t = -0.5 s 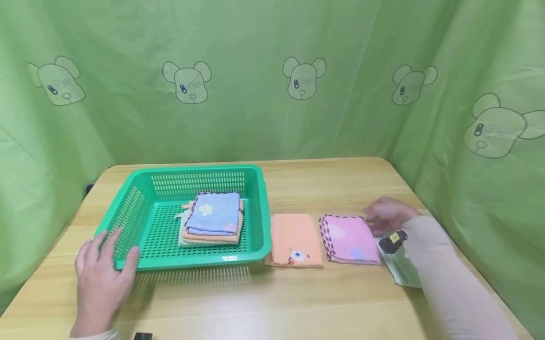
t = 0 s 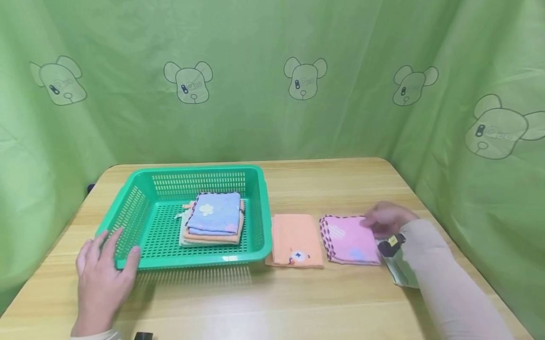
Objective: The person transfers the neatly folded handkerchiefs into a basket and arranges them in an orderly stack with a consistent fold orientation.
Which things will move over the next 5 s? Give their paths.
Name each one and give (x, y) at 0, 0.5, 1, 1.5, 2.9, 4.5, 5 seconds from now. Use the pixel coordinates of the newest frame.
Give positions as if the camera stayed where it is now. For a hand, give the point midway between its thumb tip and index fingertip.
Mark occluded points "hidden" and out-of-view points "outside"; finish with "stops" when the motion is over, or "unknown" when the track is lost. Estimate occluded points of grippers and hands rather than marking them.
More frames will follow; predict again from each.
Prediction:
pink handkerchief with checkered trim: (350, 240) (351, 231) (348, 212) (348, 210) (346, 197) (327, 179) (314, 174)
right hand: (373, 224) (374, 219) (371, 206) (375, 199) (369, 185) (351, 166) (339, 160)

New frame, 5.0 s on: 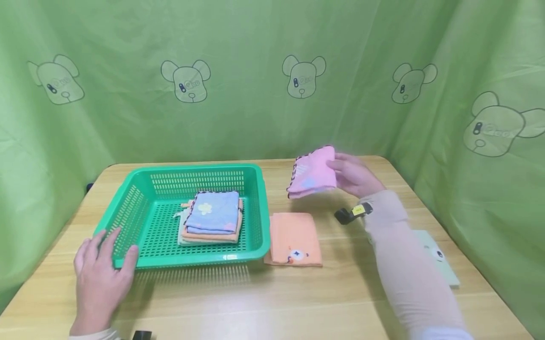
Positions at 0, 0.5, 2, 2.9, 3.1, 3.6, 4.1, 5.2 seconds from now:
pink handkerchief with checkered trim: (313, 173) (304, 168) (278, 163) (256, 169) (251, 171) (242, 174) (234, 180) (211, 191)
right hand: (337, 159) (327, 153) (304, 147) (281, 153) (277, 155) (267, 158) (257, 164) (234, 176)

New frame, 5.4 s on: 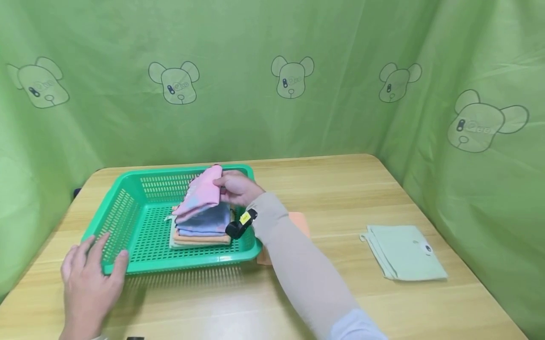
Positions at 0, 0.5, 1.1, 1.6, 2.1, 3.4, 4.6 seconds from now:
pink handkerchief with checkered trim: (201, 195) (195, 198) (201, 205) (202, 207) stops
right hand: (224, 179) (220, 184) (230, 199) (238, 192) (240, 186) (247, 173) (300, 176)

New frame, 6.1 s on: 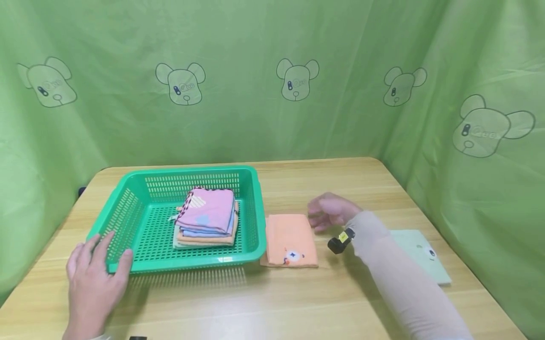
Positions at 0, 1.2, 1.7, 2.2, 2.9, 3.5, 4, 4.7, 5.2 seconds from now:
orange handkerchief with bear face: (290, 240) (290, 239) (291, 236) (296, 225) (305, 207) (305, 204) (305, 199) (305, 189) (304, 181)
right hand: (322, 208) (317, 215) (316, 216) (320, 208) (330, 197) (329, 194) (327, 187) (326, 179) (324, 169)

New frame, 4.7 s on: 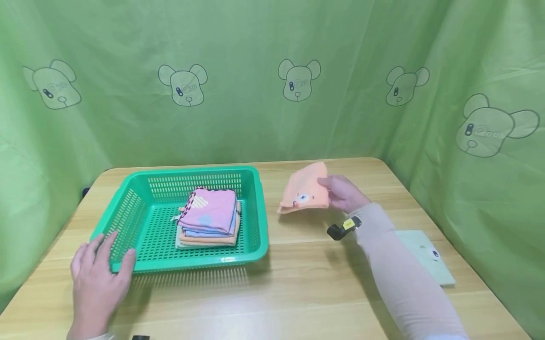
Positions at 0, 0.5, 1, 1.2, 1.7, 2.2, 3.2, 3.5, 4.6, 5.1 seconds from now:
orange handkerchief with bear face: (306, 189) (304, 180) (301, 175) (299, 173) (292, 167) (284, 163) (260, 167) (255, 169) (233, 177) (224, 181)
right hand: (328, 179) (326, 169) (323, 165) (321, 162) (315, 156) (307, 152) (285, 156) (279, 158) (259, 166) (249, 169)

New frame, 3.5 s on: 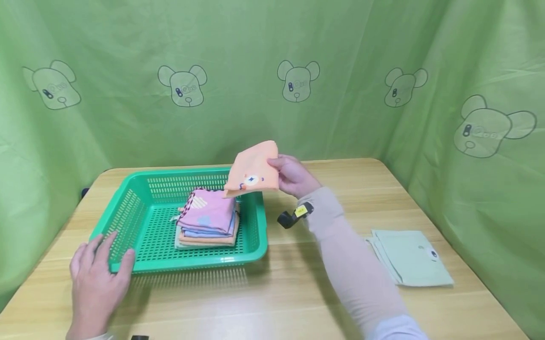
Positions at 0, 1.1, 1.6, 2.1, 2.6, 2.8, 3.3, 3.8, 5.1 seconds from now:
orange handkerchief with bear face: (254, 169) (233, 178) (223, 181) (216, 182) (210, 184) (207, 185) (199, 197) (204, 202) (207, 204)
right hand: (278, 158) (258, 166) (249, 169) (242, 170) (234, 174) (231, 175) (225, 188) (235, 195) (239, 181)

